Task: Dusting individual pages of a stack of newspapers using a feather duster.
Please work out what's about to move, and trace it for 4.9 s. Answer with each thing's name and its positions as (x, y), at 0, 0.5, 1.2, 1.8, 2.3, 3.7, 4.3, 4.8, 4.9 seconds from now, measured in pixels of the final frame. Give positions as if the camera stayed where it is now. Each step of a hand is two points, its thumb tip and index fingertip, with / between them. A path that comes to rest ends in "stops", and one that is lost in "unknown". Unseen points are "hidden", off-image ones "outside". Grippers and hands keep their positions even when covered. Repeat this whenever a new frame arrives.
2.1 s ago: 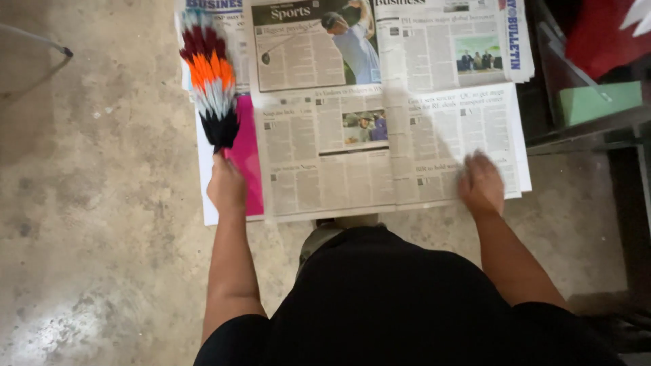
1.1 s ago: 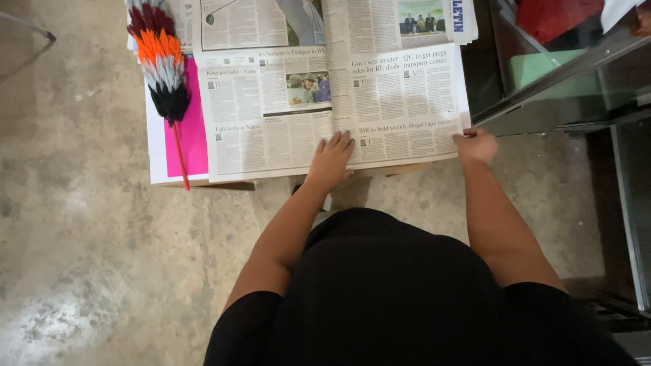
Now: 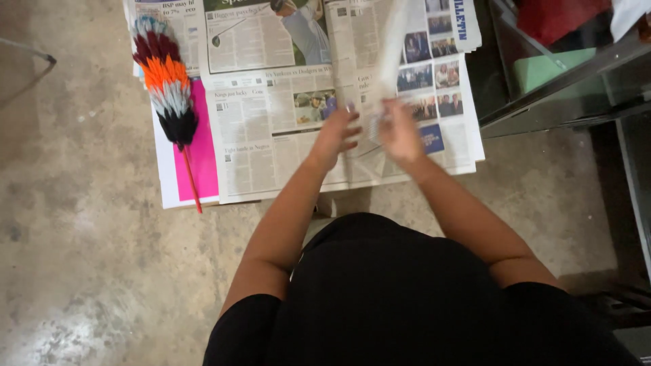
multicolored feather duster: (170, 91) (170, 91) (170, 91) (170, 91) (170, 91) (394, 63) (410, 113) (376, 125) (413, 119)
left hand: (350, 109)/(351, 110) (231, 120)/(227, 120) (259, 111)/(246, 91) (329, 44)/(321, 21) outside (356, 168)/(354, 155) (345, 167)/(343, 138) stops
right hand: (382, 121)/(384, 107) (344, 133)/(347, 113) (334, 139)/(343, 110) (326, 140)/(330, 106) (328, 133)/(332, 104) (389, 150)/(386, 144) (428, 186)/(433, 179) (407, 197)/(407, 192) (432, 191)/(433, 189)

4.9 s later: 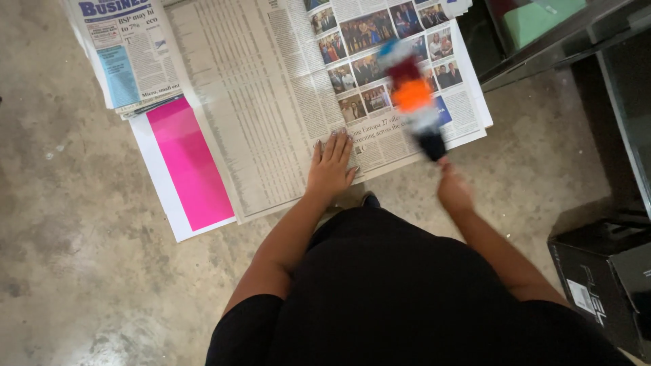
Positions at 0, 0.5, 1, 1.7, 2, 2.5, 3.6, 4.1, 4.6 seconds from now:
multicolored feather duster: (417, 107) (363, 22) (422, 0) outside (323, 76) (309, 106) (161, 161) (289, 26) (229, 41)
left hand: (357, 169)/(350, 139) (354, 173)/(352, 141) (354, 173)/(351, 142) (352, 173)/(349, 142) (361, 152)/(353, 140) (313, 184)/(311, 182) (226, 234)/(222, 231) (298, 102)/(286, 90) (248, 117)/(237, 108)
right hand: (447, 176)/(446, 173) (388, 94)/(389, 94) (434, 78)/(448, 59) (434, 75)/(436, 58) (360, 153)/(358, 144) (397, 149)/(394, 128) (401, 149)/(396, 126) (404, 152)/(398, 130) (408, 151)/(402, 130)

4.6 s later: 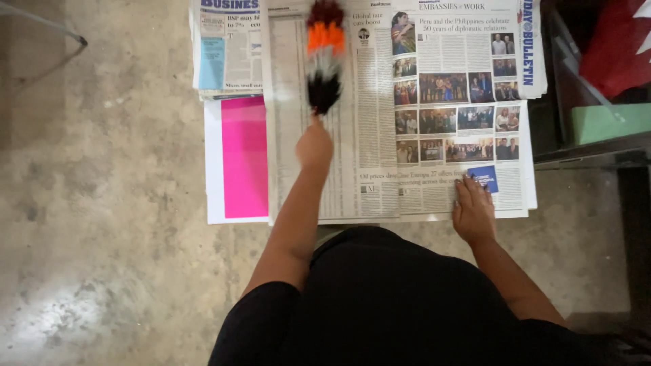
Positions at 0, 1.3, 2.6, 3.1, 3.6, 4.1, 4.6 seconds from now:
multicolored feather duster: (324, 57) (238, 86) (238, 86) (238, 86) (238, 86) (265, 84) (441, 142)
open newspaper: (394, 110) (392, 117) (408, 140) (391, 131) stops
left hand: (319, 128)/(311, 117) (400, 227)/(413, 204) (323, 163)/(316, 160) (281, 182)/(275, 183) (266, 178)/(251, 170) (288, 179)/(283, 167) (396, 208)/(394, 180)
right hand: (457, 202)/(458, 181) (524, 194)/(536, 191) (423, 191)/(429, 166) (412, 182)/(414, 160) (372, 191)/(380, 165) (366, 182)/(372, 158) (440, 208)/(438, 207)

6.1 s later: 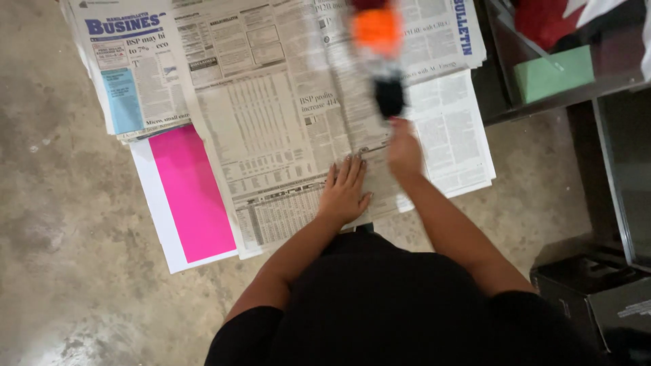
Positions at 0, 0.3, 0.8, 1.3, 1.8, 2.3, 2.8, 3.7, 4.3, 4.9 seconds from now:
multicolored feather duster: (381, 53) (391, 47) (395, 53) (412, 80) (334, 147) (220, 224) (216, 218) (276, 59) (202, 85) (166, 116)
left hand: (369, 195)/(364, 164) (368, 196)/(362, 163) (367, 197)/(363, 166) (394, 190)/(381, 173) (346, 217)/(342, 213) (263, 272)/(255, 267) (258, 269)/(254, 269) (285, 142)/(278, 137) (229, 167)/(222, 162) (233, 184)/(210, 176)
right hand: (395, 135)/(395, 121) (408, 126)/(417, 110) (415, 126)/(420, 116) (410, 164)/(407, 154) (376, 235)/(366, 220) (429, 178)/(423, 157) (437, 165)/(430, 145) (403, 161)/(405, 135) (404, 157)/(406, 129) (494, 151)/(518, 149)

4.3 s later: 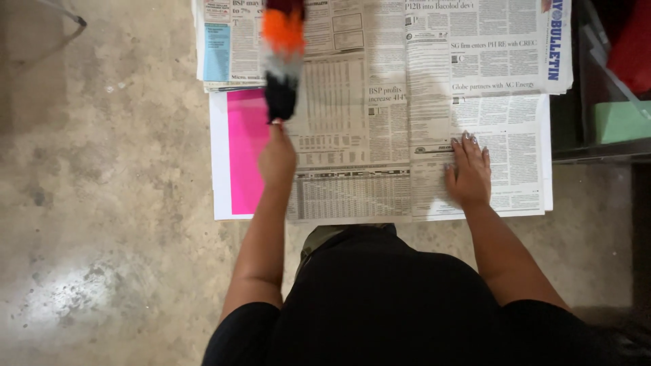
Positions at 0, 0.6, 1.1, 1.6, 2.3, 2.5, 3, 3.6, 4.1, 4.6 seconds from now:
multicolored feather duster: (282, 56) (245, 74) (250, 77) (250, 77) (250, 77) (250, 77) (250, 77) (250, 77) (250, 77) (348, 72)
open newspaper: (408, 102) (408, 102) (408, 102) (408, 111) (422, 121) (425, 128) (411, 124) (403, 125) (411, 120) (411, 120)
left hand: (283, 135)/(277, 130) (281, 153)/(265, 138) (410, 220)/(435, 200) (411, 213)/(434, 192) (428, 217)/(436, 193) (441, 197)/(437, 177) (329, 132)/(323, 133) (287, 144)/(281, 148) (268, 150)/(247, 148) (347, 163)/(346, 159)
right hand: (445, 166)/(453, 140) (534, 185)/(560, 188) (536, 199)/(547, 197) (534, 193)/(546, 193) (557, 195)/(562, 193) (525, 193)/(523, 184) (443, 180)/(447, 159) (415, 184)/(424, 159) (398, 188)/(407, 161) (394, 178)/(394, 157)

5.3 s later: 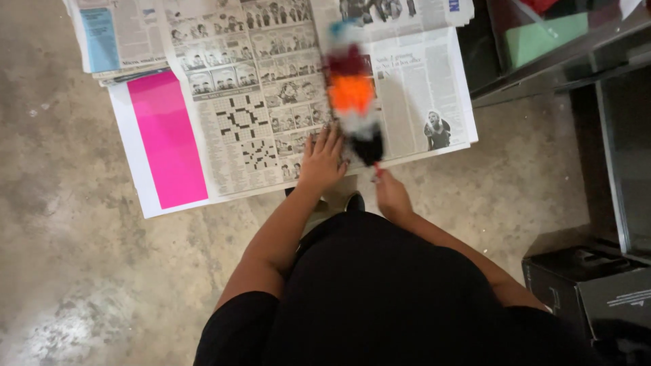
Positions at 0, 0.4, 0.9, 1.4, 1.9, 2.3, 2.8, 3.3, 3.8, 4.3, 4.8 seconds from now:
multicolored feather duster: (356, 110) (400, 104) (365, 121) (419, 30) (411, 5) (348, 17) (461, 15) (287, 106) (290, 123) (282, 122) (200, 133)
left hand: (347, 164)/(342, 137) (346, 162)/(343, 130) (348, 162)/(342, 132) (347, 165)/(346, 127) (344, 170)/(343, 130) (345, 170)/(344, 130) (341, 167)/(341, 132) (337, 178)/(330, 166) (291, 202)/(288, 193) (285, 207)/(278, 190) (227, 211)/(224, 205)
right hand: (378, 180)/(375, 178) (417, 178)/(415, 171) (401, 185)/(400, 178) (420, 115)/(424, 106) (423, 90)/(430, 78) (386, 93)/(391, 78) (429, 97)/(424, 92) (336, 192)/(331, 172) (379, 159)/(374, 137) (384, 151)/(378, 134) (388, 119)/(390, 95)

